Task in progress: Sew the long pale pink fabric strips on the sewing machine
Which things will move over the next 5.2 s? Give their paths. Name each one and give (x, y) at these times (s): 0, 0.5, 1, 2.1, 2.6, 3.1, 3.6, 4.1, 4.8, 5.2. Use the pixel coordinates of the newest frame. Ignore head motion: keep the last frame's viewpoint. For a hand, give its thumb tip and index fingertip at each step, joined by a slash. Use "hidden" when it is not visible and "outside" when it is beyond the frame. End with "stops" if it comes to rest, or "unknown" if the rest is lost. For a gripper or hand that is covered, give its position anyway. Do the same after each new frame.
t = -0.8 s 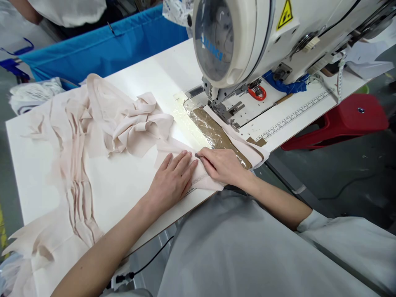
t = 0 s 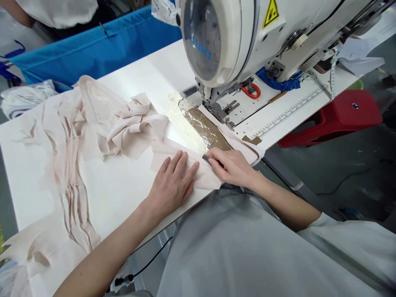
long pale pink fabric strip: (195, 167) (194, 165) (194, 165) (181, 154) (180, 153) (181, 152) (183, 152) (176, 147) stops
small flat metal tool: (206, 157) (202, 159) (208, 161) (200, 156) (200, 158) (206, 159) (219, 164) (201, 153) (212, 162) (207, 159)
right hand: (212, 159)/(207, 159) (207, 162)/(201, 161) (217, 165)/(212, 167) (205, 157)/(200, 158) (207, 161)/(205, 163) (212, 161)/(206, 162) (224, 165)/(219, 168) (207, 155)/(202, 155) (217, 164)/(214, 168) (212, 162)/(207, 161)

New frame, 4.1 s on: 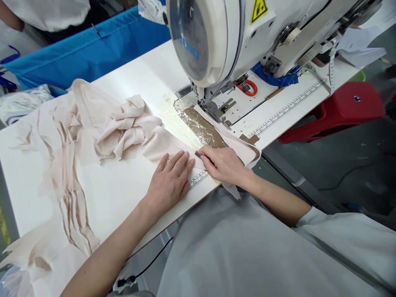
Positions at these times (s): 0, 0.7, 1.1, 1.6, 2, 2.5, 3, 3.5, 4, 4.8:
small flat metal tool: (198, 153) (210, 162) (204, 160) (204, 161) (209, 159) (206, 162) (206, 160) (205, 161) (207, 160) (197, 154)
left hand: (186, 176)/(195, 161) (187, 177)/(195, 162) (191, 180)/(200, 164) (192, 181)/(201, 166) (192, 181)/(200, 165) (192, 181)/(201, 165) (191, 180)/(200, 164) (194, 182)/(203, 166) (192, 175)/(198, 161) (192, 178)/(199, 163)
right hand: (204, 156)/(199, 155) (215, 165)/(212, 169) (209, 162)/(204, 162) (211, 166)/(207, 167) (216, 162)/(210, 161) (212, 164)/(209, 168) (212, 163)/(206, 160) (211, 166)/(207, 167) (214, 165)/(208, 166) (201, 157)/(197, 156)

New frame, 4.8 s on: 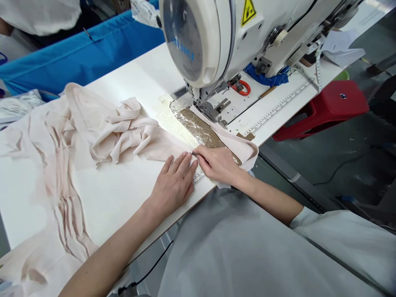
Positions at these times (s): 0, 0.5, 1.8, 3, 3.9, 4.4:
small flat metal tool: (195, 153) (207, 153) (203, 159) (193, 154) (188, 153) (198, 153)
left hand: (190, 178)/(197, 163) (191, 179)/(197, 162) (193, 181)/(200, 164) (185, 176)/(189, 160) stops
right hand: (199, 157)/(195, 156) (213, 155)/(208, 155) (210, 160)/(204, 161) (199, 155)/(193, 154) (193, 157)/(192, 159) (204, 155)/(198, 154)

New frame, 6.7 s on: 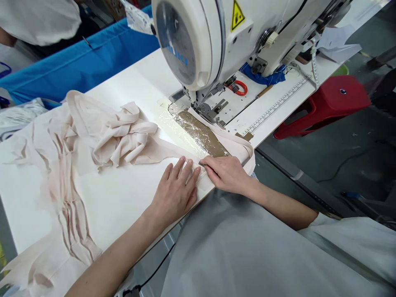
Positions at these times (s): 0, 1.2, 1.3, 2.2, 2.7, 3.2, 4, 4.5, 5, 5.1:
long pale pink fabric strip: (174, 152) (175, 146) (175, 146) (170, 158) (157, 158) (157, 159) (159, 159) (162, 158) stops
small flat metal tool: (202, 163) (194, 156) (194, 156) (197, 162) (160, 153) (158, 151) (163, 154) (165, 151) (165, 153) (168, 153)
left hand: (194, 186)/(199, 169) (192, 181)/(198, 165) (192, 180)/(198, 165) (159, 176)/(158, 159) (158, 177)/(158, 160) (158, 176)/(159, 161) (159, 176)/(160, 160) (163, 176)/(163, 160) stops
right hand: (206, 166)/(201, 166) (198, 157)/(194, 157) (198, 158)/(194, 157) (202, 162)/(203, 164) (164, 155)/(163, 153) (162, 154)/(161, 153) (168, 156)/(170, 158) (169, 152)/(165, 152) (169, 154)/(170, 156) (173, 155)/(175, 157)

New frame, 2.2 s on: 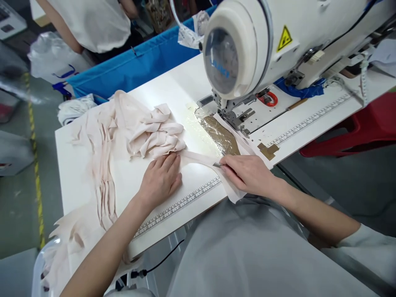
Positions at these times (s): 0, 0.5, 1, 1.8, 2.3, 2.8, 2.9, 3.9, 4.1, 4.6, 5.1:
long pale pink fabric strip: (192, 158) (179, 156) (179, 157) (181, 157) (184, 157) (185, 157) (185, 157) (185, 157) (186, 158) (189, 154) (188, 153)
small flat metal tool: (217, 165) (183, 151) (181, 150) (185, 153) (187, 151) (187, 152) (189, 153) (183, 149) (183, 149) (194, 148) (195, 154)
left hand: (179, 173)/(180, 157) (178, 173)/(180, 158) (178, 173)/(181, 159) (179, 172)/(181, 158) (183, 173)/(184, 158) (184, 174)/(186, 159) (183, 174)/(186, 159) (187, 173)/(187, 158) (187, 174)/(188, 158) (187, 174)/(190, 159) (193, 174)/(195, 159)
right hand: (223, 166)/(222, 169) (186, 154)/(184, 152) (184, 153)/(182, 152) (190, 156)/(191, 158) (191, 152)/(187, 152) (190, 154)/(190, 156) (194, 155)/(195, 158) (188, 150)/(184, 151) (187, 151)/(185, 152) (197, 147)/(195, 148) (199, 154)/(197, 156)

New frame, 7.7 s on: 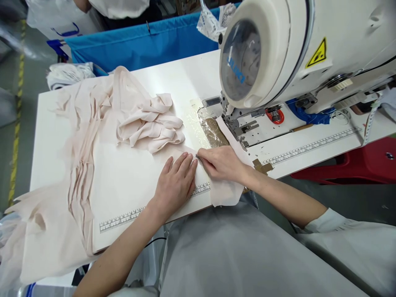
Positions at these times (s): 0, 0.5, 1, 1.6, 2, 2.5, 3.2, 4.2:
long pale pink fabric strip: (190, 153) (194, 154) (192, 152) (197, 156) (193, 167) (191, 169) (194, 169) (195, 168)
small flat metal tool: (198, 156) (204, 156) (200, 155) (212, 160) (196, 154) (187, 147) (194, 150) (199, 155)
left hand: (193, 175)/(198, 161) (191, 173)/(195, 159) (195, 175)/(199, 160) (196, 176)/(200, 161) (185, 168)/(189, 155) (186, 172)/(189, 157) (189, 173)/(191, 156) (187, 171)/(192, 158)
right hand: (204, 159)/(205, 163) (208, 158)/(207, 160) (205, 156)/(202, 157) (216, 161)/(217, 166) (201, 160)/(200, 161) (189, 149)/(188, 149) (198, 151)/(195, 151) (204, 158)/(204, 159)

